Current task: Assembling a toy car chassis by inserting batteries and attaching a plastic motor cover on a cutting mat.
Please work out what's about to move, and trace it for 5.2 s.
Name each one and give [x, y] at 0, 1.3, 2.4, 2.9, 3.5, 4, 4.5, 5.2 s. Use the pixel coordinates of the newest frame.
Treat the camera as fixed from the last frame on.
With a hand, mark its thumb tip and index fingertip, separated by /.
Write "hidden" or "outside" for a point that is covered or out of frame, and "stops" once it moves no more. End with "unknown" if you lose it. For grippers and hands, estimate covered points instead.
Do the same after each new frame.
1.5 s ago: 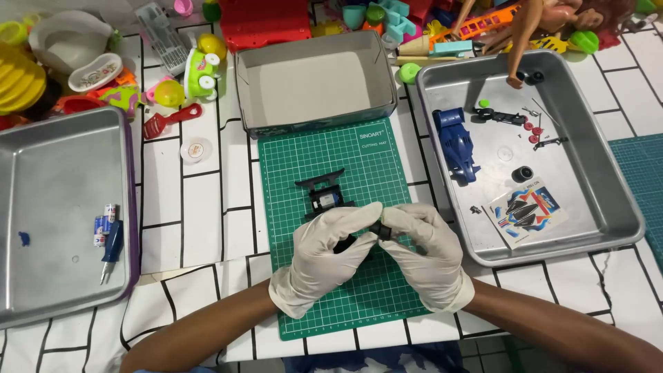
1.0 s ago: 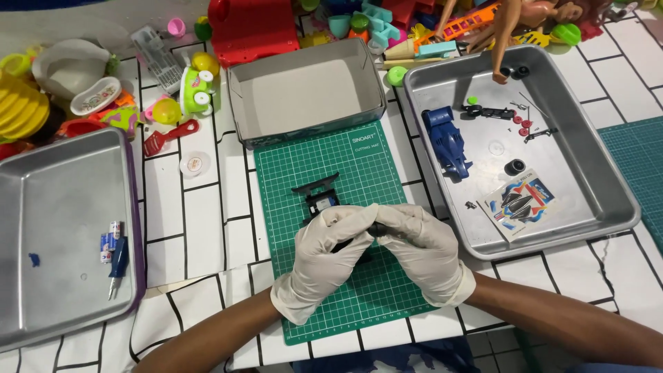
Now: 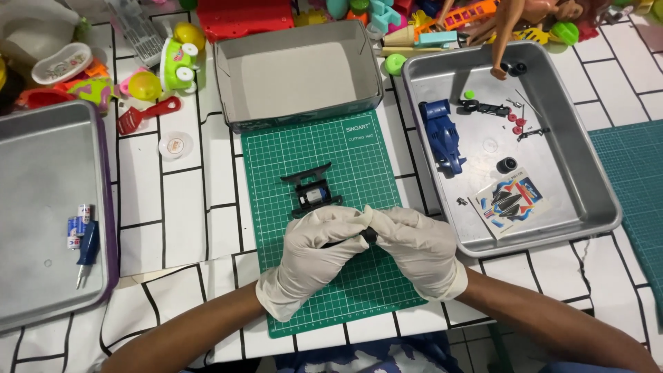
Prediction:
black toy wheel: [369, 235] [381, 246] hidden [520, 134] [526, 162] [516, 160] [525, 163] [525, 163]
left hand: [376, 232]/[368, 213] [376, 262]/[376, 229] [367, 264]/[360, 232] [234, 130]/[226, 105] [238, 134]/[247, 124] [240, 135]/[249, 127] [248, 140]/[239, 106] [253, 154]/[234, 110]
right hand: [384, 240]/[383, 215] [383, 226]/[399, 257] [371, 269]/[353, 258] [531, 147]/[516, 129] [531, 172]/[516, 159] [518, 173]/[506, 152] [569, 125]/[559, 139] [565, 121]/[555, 134]

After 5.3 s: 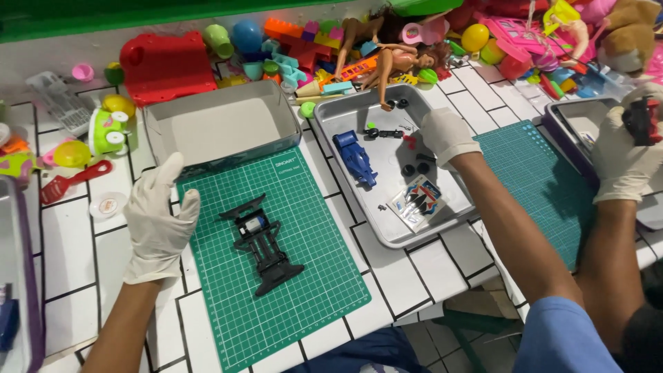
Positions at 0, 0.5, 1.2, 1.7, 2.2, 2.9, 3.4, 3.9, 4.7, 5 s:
black wheel on a metal axle: [372, 134] [372, 134] [372, 134] [372, 134] [372, 134] [372, 134] [367, 132] [368, 149] stops
left hand: [195, 190]/[176, 158] [200, 189]/[190, 157] [195, 196]/[184, 161] [198, 193]/[188, 160] [200, 194]/[192, 161] [221, 200]/[210, 173] [224, 199]/[218, 172] [247, 228]/[242, 227] [218, 206]/[214, 193] [221, 200]/[217, 189]
right hand: [431, 130]/[434, 135] [422, 153]/[417, 135] [399, 171]/[408, 169] [396, 172]/[392, 168] [417, 167]/[402, 166] [402, 156]/[403, 157] [380, 141]/[378, 131] [382, 136]/[382, 138] [379, 128]/[376, 121] [373, 132]/[372, 125]

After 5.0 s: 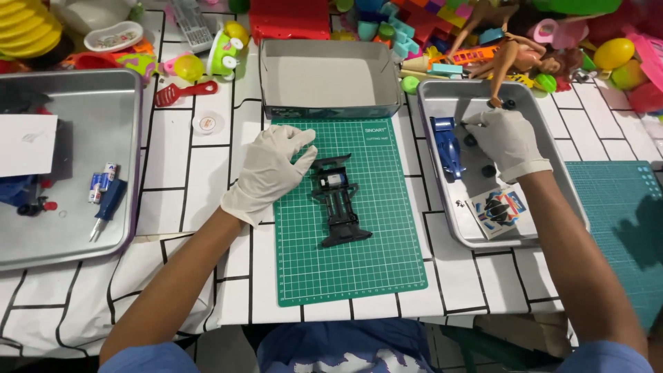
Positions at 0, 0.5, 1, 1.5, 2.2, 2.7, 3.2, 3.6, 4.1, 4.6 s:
left hand: [315, 151]/[313, 140] [335, 176]/[336, 150] [342, 191]/[341, 173] [344, 190]/[332, 173] [334, 174]/[329, 185] [325, 148]/[324, 142] [329, 164]/[321, 160] [332, 165]/[323, 161] [327, 166]/[327, 157] [330, 165]/[323, 161]
right hand: [470, 129]/[471, 122] [468, 126]/[463, 126] [459, 126]/[461, 118] [460, 122]/[463, 117] [464, 119]/[467, 119] [474, 136]/[476, 136] [524, 150]/[524, 137] [510, 159]/[509, 147] [522, 147]/[517, 143] [512, 134]/[511, 131]

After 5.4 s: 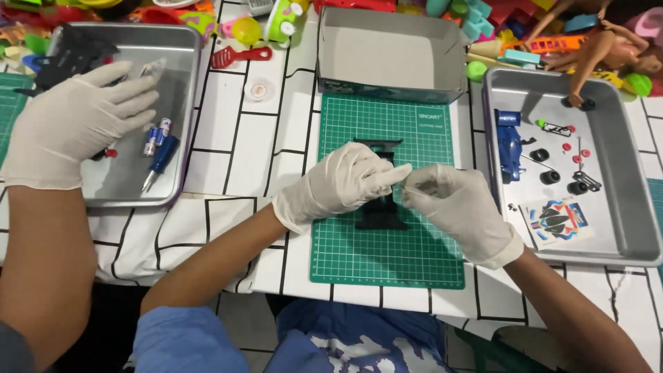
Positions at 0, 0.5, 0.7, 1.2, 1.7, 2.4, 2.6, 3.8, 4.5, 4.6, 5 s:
blue toy car body shell: [509, 145] [509, 145] [509, 145] [509, 145] [509, 145] [509, 145] [509, 145] [510, 144] [529, 137] [576, 135] [619, 145]
left hand: [389, 183]/[412, 168] [392, 175]/[390, 178] [393, 181]/[381, 184] [390, 193]/[397, 153] [383, 188]/[396, 155] [369, 158]/[373, 121] [358, 153]/[359, 111] [385, 172]/[383, 134] [381, 169]/[380, 133] [380, 170]/[380, 133] [389, 165]/[383, 131]
right hand: [403, 194]/[399, 184] [409, 183]/[412, 156] [412, 188]/[413, 162] [407, 203]/[410, 172] [399, 202]/[408, 165] [415, 202]/[417, 163] [493, 200]/[472, 175] [506, 178]/[523, 159] [546, 174]/[559, 148] [585, 173]/[598, 148] [616, 171]/[625, 164]

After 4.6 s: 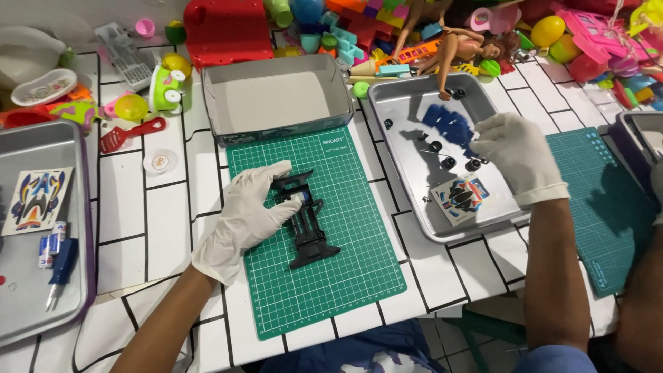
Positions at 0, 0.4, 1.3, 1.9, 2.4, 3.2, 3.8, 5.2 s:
blue toy car body shell: [451, 125] [488, 123] [466, 115] [465, 112] [465, 110] [466, 117] stops
left hand: [299, 204]/[288, 170] [302, 198]/[291, 166] [292, 198]/[283, 167] [283, 192]/[280, 166] [281, 196]/[281, 167] [265, 183]/[268, 162] [277, 188]/[278, 174] [317, 238]/[316, 218]
right hand: [468, 155]/[472, 131] [494, 144]/[498, 137] [461, 140]/[476, 136] [467, 136]/[479, 131] [455, 136]/[476, 130] [465, 121]/[480, 117] [451, 170]/[442, 150] [324, 234]/[314, 219]

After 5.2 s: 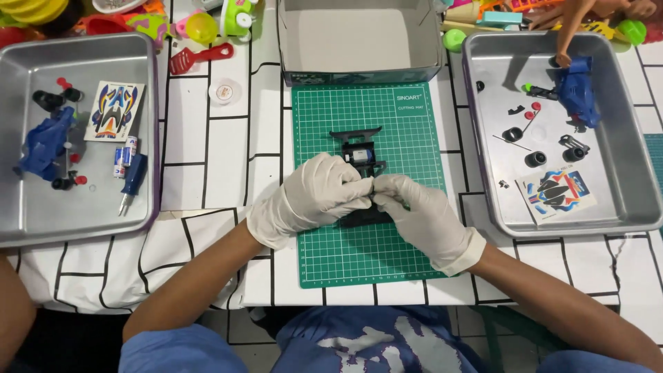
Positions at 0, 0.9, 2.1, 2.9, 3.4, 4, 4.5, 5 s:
pair of blue and white batteries: [124, 156] [124, 156] [124, 156] [124, 156] hidden hidden hidden [338, 156]
left hand: [371, 202]/[373, 181] [370, 201]/[354, 200] [366, 190]/[343, 194] [327, 147]/[330, 152] [123, 128]/[126, 141] [138, 146]/[123, 154] [109, 125]/[116, 144] [347, 153]/[351, 146]
right hand: [379, 199]/[371, 182] [393, 200]/[381, 182] [389, 200]/[383, 192] [415, 190]/[403, 171] [411, 192]/[400, 174] [406, 193]/[394, 175] [412, 187]/[401, 170] [408, 183]/[404, 157]

